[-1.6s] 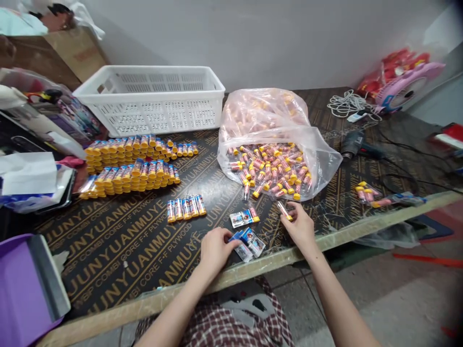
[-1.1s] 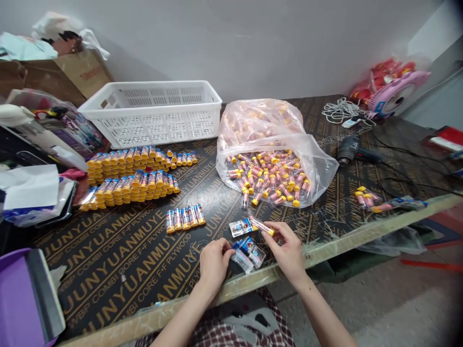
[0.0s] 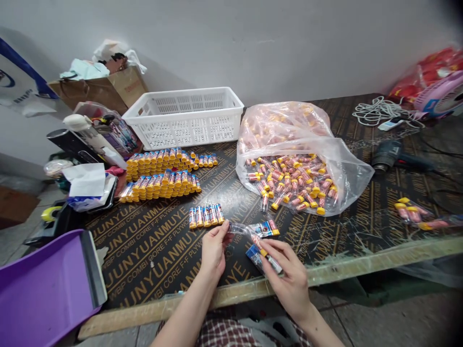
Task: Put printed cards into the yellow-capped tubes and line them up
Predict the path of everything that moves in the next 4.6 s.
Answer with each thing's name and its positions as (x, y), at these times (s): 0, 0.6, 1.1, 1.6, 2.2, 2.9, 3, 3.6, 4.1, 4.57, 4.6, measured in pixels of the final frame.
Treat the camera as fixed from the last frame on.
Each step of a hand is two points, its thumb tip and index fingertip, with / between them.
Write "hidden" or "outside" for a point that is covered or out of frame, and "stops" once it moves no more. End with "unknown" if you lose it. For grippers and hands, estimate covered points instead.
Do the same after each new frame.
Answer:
yellow-capped tube: (258, 244) (249, 246) (254, 262) (254, 261) (247, 258) (186, 218) stops
yellow-capped tube: hidden hidden hidden hidden hidden (281, 198) (284, 204) (277, 233) (266, 232) (255, 238) (255, 238)
blue printed card sleeve: (238, 229) (236, 231) (250, 250) (252, 254) (245, 252) (186, 215) stops
blue printed card sleeve: hidden hidden hidden hidden hidden (258, 260) (258, 260) (260, 261) (238, 233) (231, 231) (231, 231)
left hand: (230, 222)/(230, 227) (240, 229)/(235, 226) (256, 246)/(258, 253) (257, 251)/(259, 253) (250, 248)/(252, 252) (201, 212)/(197, 219) (228, 230)/(225, 233) (248, 254)/(249, 257) (241, 234)/(233, 228) (226, 223)/(225, 227) (226, 223)/(225, 227)
right hand: (267, 257)/(260, 241) (261, 261)/(251, 248) (262, 272)/(255, 234) (262, 275)/(254, 235) (252, 273)/(249, 231) (277, 204)/(282, 197) (281, 206)/(283, 200) (281, 234)/(278, 228) (278, 244)/(275, 235) (267, 256)/(262, 242) (267, 256)/(260, 242)

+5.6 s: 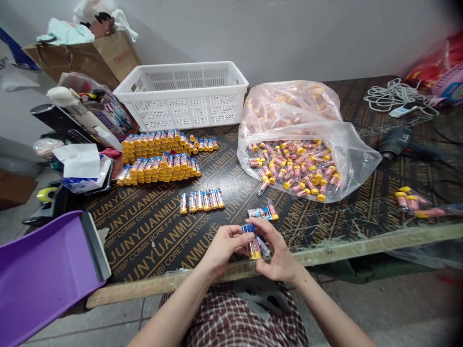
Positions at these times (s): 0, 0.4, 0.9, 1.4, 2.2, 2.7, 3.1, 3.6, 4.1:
yellow-capped tube: (252, 244) (252, 244) (232, 229) (206, 217) (176, 204) stops
yellow-capped tube: hidden hidden hidden (307, 191) (283, 216) (268, 215) (257, 223) (243, 228) (245, 233)
blue printed card sleeve: (250, 236) (250, 237) (231, 224) (206, 214) (176, 201) stops
blue printed card sleeve: hidden hidden hidden (255, 243) (257, 245) (238, 218) (232, 215) (229, 213) (241, 223)
left hand: (255, 235)/(255, 237) (256, 235)/(254, 236) (232, 219)/(230, 223) unknown
right hand: (260, 257)/(250, 222) (260, 258)/(252, 221) (252, 248)/(256, 208) (307, 196)/(301, 191) (282, 217)/(283, 213) (276, 225)/(273, 214) (266, 237)/(262, 225) (258, 241)/(247, 230) (254, 241)/(257, 213)

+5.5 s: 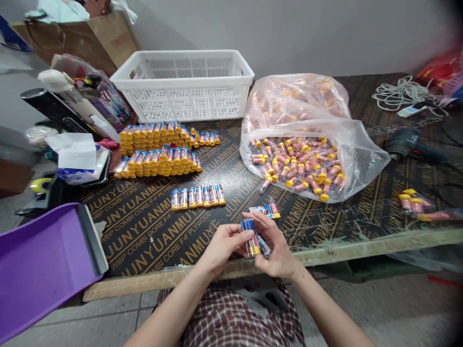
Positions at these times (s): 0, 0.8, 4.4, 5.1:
yellow-capped tube: (251, 241) (170, 198) stops
blue printed card sleeve: (249, 234) (170, 194) (169, 199) (169, 199)
left hand: (256, 234)/(255, 240) (180, 192)/(181, 201) unknown
right hand: (255, 255)/(253, 215) (268, 189)/(265, 183) unknown

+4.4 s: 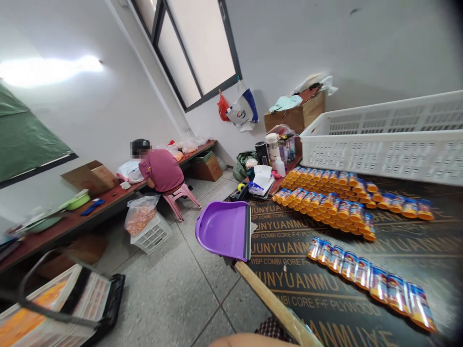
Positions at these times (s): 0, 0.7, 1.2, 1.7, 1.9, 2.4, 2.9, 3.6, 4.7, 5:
yellow-capped tube: hidden hidden outside outside outside (315, 242) (308, 245) stops

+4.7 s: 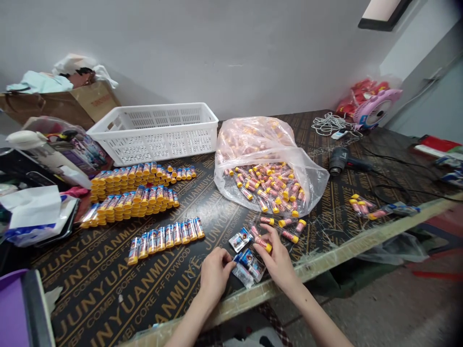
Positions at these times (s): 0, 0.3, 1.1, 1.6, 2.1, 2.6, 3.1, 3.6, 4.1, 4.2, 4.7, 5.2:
yellow-capped tube: (262, 243) (259, 239) (229, 254) (232, 251) (225, 258) (224, 268) (226, 274) (224, 273) (203, 259) (183, 242) (196, 227) (196, 227)
blue printed card sleeve: (242, 273) (226, 255) (203, 247) (208, 244) (208, 247) (219, 255) (224, 266) (221, 266) (200, 255) (181, 237) (194, 222) (195, 224)
left hand: (232, 262)/(230, 265) (224, 254)/(214, 250) (193, 239)/(195, 245) (205, 243)/(203, 243) (199, 240)/(203, 244) (221, 257)/(222, 254) (225, 260)/(227, 266) (221, 260)/(224, 268) (199, 247)/(198, 253) (190, 232)/(183, 234) (200, 215)/(191, 214) (238, 267)/(234, 266)
right hand: (258, 242)/(259, 227) (259, 244)/(259, 235) (237, 269)/(231, 257) (239, 267)/(235, 255) (234, 270)/(227, 259) (233, 275)/(230, 244) (233, 287)/(221, 248) (231, 287)/(220, 247) (213, 280)/(209, 237) (207, 255)/(210, 221) (205, 225)/(204, 214) (251, 236)/(251, 222)

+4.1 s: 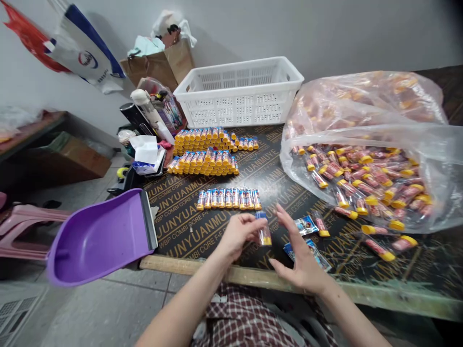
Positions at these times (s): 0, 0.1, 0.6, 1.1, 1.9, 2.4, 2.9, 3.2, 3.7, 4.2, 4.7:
yellow-capped tube: (263, 230) (244, 208) (253, 198) stops
yellow-capped tube: (321, 226) (321, 226) (321, 226) (322, 226) (336, 237) (304, 243) (280, 244) (280, 245) (283, 251) (284, 251) (261, 226)
blue printed card sleeve: (262, 226) (243, 203) (253, 193) stops
blue printed card sleeve: hidden hidden hidden (297, 259) (288, 241) (270, 225) (265, 225) (263, 224) (280, 241) (282, 243) (259, 220)
left hand: (267, 218)/(259, 223) (256, 201)/(245, 200) (262, 188)/(251, 184) (294, 251)/(289, 249) (287, 235)/(273, 229) (264, 215)/(260, 219) (260, 214)/(260, 219) (273, 227)/(264, 216) (287, 239)/(286, 243) (289, 240)/(284, 243) (266, 216)/(257, 216)
right hand: (272, 253)/(277, 213) (269, 228)/(277, 197) (269, 199)/(266, 188) (318, 228)/(321, 213) (342, 245)/(342, 236) (310, 263)/(311, 252) (291, 267)/(287, 255) (295, 261)/(288, 252) (288, 260)/(286, 224) (291, 265)/(286, 227) (284, 261)/(290, 222)

